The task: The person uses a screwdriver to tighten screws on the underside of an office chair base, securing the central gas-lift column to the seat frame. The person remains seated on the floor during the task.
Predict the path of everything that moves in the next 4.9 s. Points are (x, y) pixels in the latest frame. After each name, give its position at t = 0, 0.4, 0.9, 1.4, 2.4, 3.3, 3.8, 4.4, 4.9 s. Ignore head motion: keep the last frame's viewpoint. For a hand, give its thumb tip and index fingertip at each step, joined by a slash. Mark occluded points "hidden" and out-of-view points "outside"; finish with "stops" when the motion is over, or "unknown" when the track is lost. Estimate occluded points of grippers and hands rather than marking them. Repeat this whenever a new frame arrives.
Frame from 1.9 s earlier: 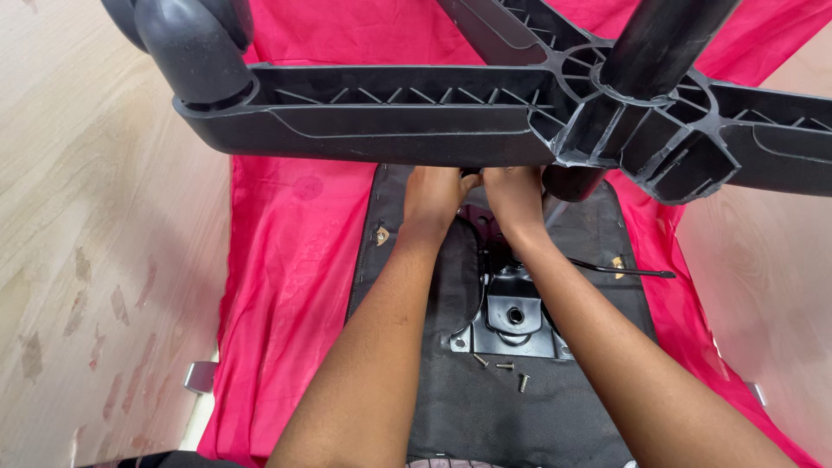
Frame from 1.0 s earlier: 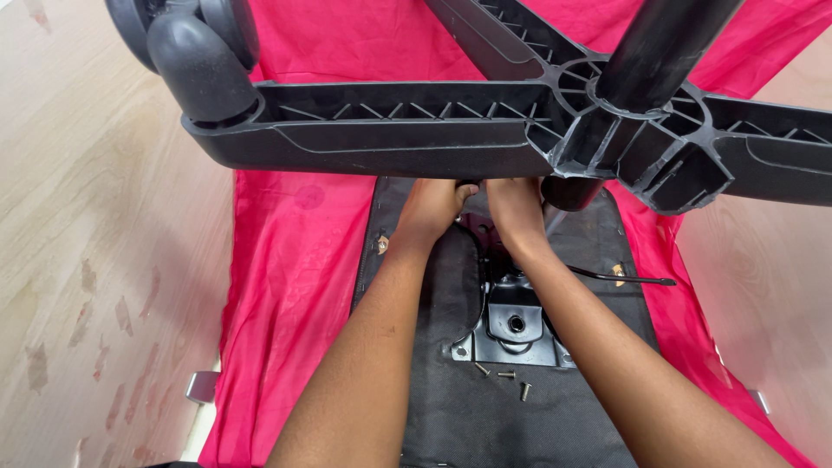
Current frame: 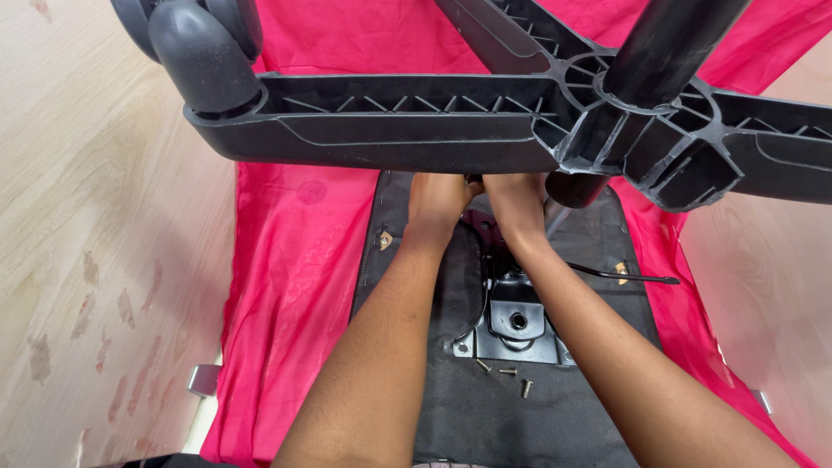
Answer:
black-handled screwdriver: (473, 179) (476, 178) (476, 180) (476, 179) hidden hidden hidden (480, 188) (546, 258)
left hand: (485, 186)/(474, 168) (490, 184)/(488, 160) (485, 186)/(472, 168) (487, 184)/(475, 156) (489, 176)/(482, 159) (486, 174)/(478, 159) (492, 176)/(474, 155) (455, 213)/(457, 210) (455, 205)/(458, 193)
right hand: (486, 165)/(484, 172) (494, 161)/(492, 169) (488, 160)/(491, 166) (497, 166)/(491, 176) (491, 167)/(489, 179) (493, 165)/(492, 175) (489, 167)/(489, 176) (499, 169)/(502, 168) (566, 255)/(580, 227)

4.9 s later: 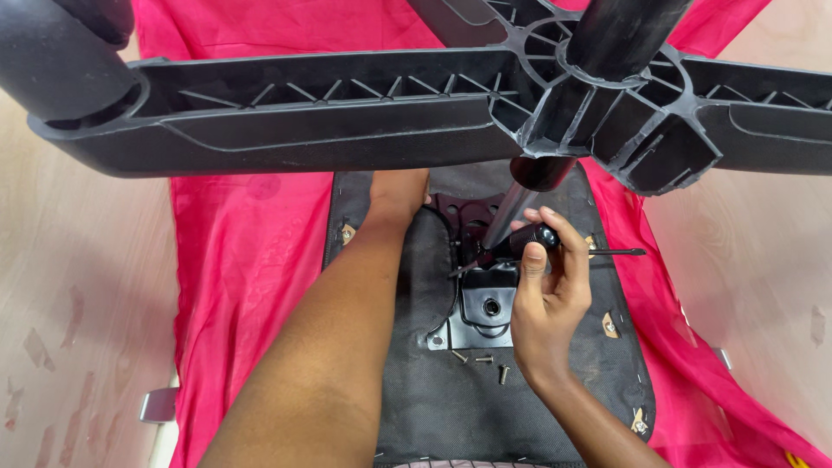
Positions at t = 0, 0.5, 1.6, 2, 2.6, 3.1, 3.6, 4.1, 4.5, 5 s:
black-handled screwdriver: (510, 247) (536, 263) (545, 254) (543, 250) (547, 247) (552, 245) (559, 246) (549, 218) (514, 189) (473, 157)
left hand: (418, 190)/(420, 177) (431, 189)/(427, 169) (435, 181)/(431, 171) (437, 179)/(428, 156) (443, 177)/(440, 163) (445, 174)/(444, 160) (442, 196)/(436, 192) (428, 192)/(419, 189) (441, 212)/(431, 190) (443, 227)/(431, 188)
right hand: (530, 242)/(543, 210) (513, 224)/(531, 206) (488, 190)/(509, 188) (488, 190)/(507, 189) (487, 190)/(507, 194) (489, 191)/(509, 184) (486, 198)/(506, 198) (562, 157)/(553, 159) (563, 125)/(551, 109) (505, 141)/(509, 128)

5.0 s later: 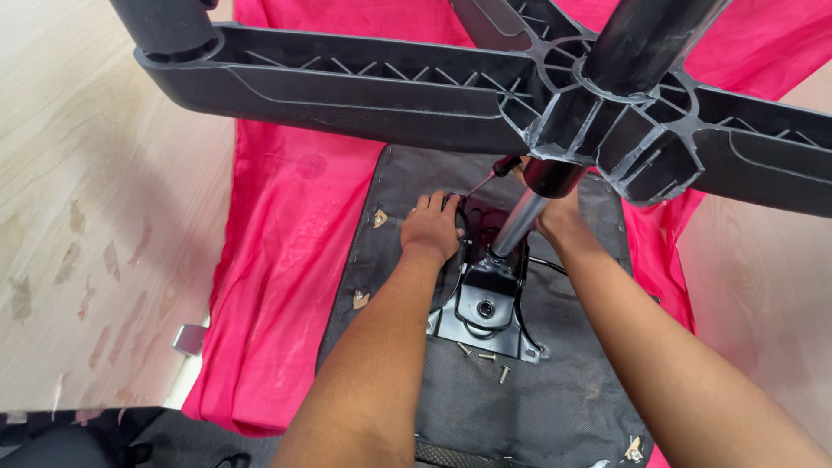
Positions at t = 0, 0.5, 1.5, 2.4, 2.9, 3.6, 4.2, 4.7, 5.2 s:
black-handled screwdriver: (497, 172) (482, 182) (467, 175) hidden hidden hidden hidden hidden hidden
left hand: (461, 234)/(455, 197) (464, 240)/(449, 199) (454, 185)/(446, 175) (489, 172)/(472, 144) (495, 165)/(484, 142) (492, 152)/(475, 137) (495, 164)/(479, 145) (487, 153)/(474, 136) (480, 154)/(473, 140)
right hand: (529, 160)/(534, 149) (524, 176)/(528, 166) (523, 165)/(524, 158) (532, 160)/(534, 153) (539, 167)/(540, 163) (539, 166)/(536, 158) stops

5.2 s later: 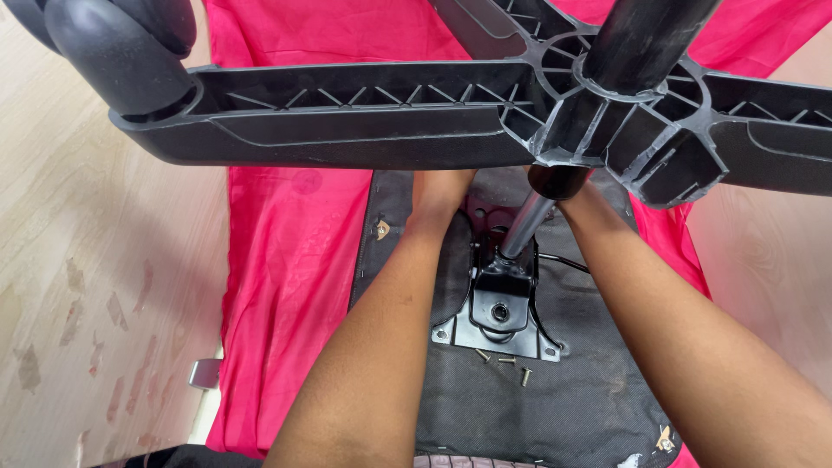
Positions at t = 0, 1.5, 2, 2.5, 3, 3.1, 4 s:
black-handled screwdriver: hidden hidden (459, 172) (518, 181) (627, 325) (595, 341) (554, 350)
left hand: (474, 153)/(467, 139) (489, 170)/(472, 141) (488, 175)/(472, 167) (446, 190)/(446, 179) (453, 197)/(442, 195) (463, 199)/(445, 188) (459, 191)/(436, 188)
right hand: (535, 155)/(532, 148) (532, 150)/(530, 147) (514, 157)/(505, 145) (592, 158)/(580, 154) (687, 273)/(641, 270) (628, 275)/(590, 279) (563, 281)/(533, 290)

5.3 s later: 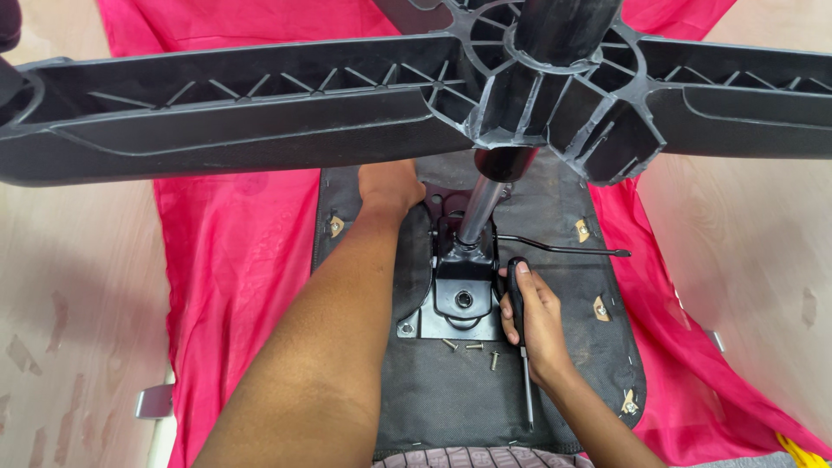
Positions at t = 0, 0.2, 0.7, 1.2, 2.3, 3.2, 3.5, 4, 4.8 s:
black-handled screwdriver: (521, 331) (521, 332) (520, 331) (522, 318) (517, 308) (522, 306) stops
left hand: (419, 186)/(408, 165) (422, 188)/(409, 167) (406, 175)/(395, 185) (409, 270)/(400, 282) (422, 305)/(422, 290) (417, 300)/(389, 271) (378, 289)/(329, 270) (377, 295)/(328, 274) (380, 300)/(334, 278)
right hand: (525, 265)/(498, 276) (526, 264)/(499, 275) (525, 263)/(497, 275) (489, 281)/(496, 272) (503, 310)/(511, 289) (499, 305)/(524, 288) (500, 306)/(529, 285) stops

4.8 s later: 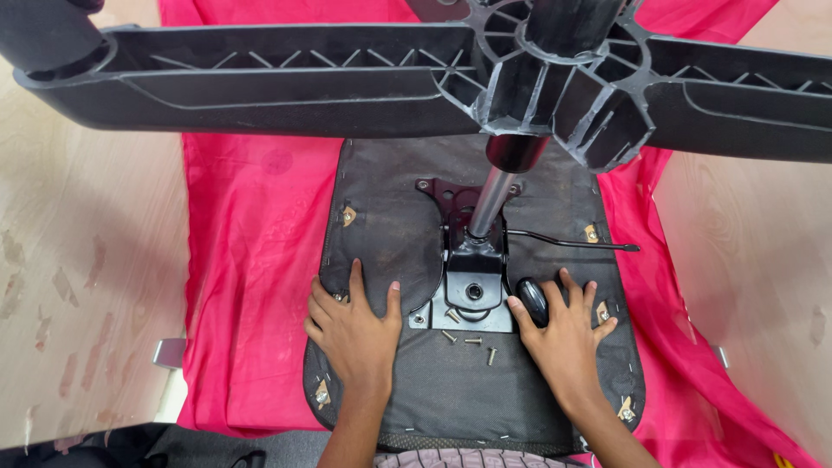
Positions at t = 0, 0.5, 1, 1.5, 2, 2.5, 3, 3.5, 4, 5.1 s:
black-handled screwdriver: (536, 306) (535, 304) (534, 308) (536, 308) (540, 308) (594, 309) (578, 300) (574, 302) (517, 252) (362, 186)
left hand: (395, 286)/(353, 263) (433, 305)/(432, 288) (433, 304)/(433, 291) (430, 300)/(431, 282) (430, 297)/(424, 264) (380, 303)/(397, 266) (417, 293)/(414, 271) (427, 294)/(415, 266) (364, 257)/(346, 238) (359, 256)/(338, 219)
right hand: (512, 304)/(540, 288) (513, 302)/(545, 284) (515, 306)/(544, 292) (515, 305)/(545, 291) (518, 303)/(549, 288) (570, 280)/(590, 294) (551, 288)/(580, 293) (548, 287)/(578, 292) (492, 234)/(517, 245) (357, 175)/(381, 152)

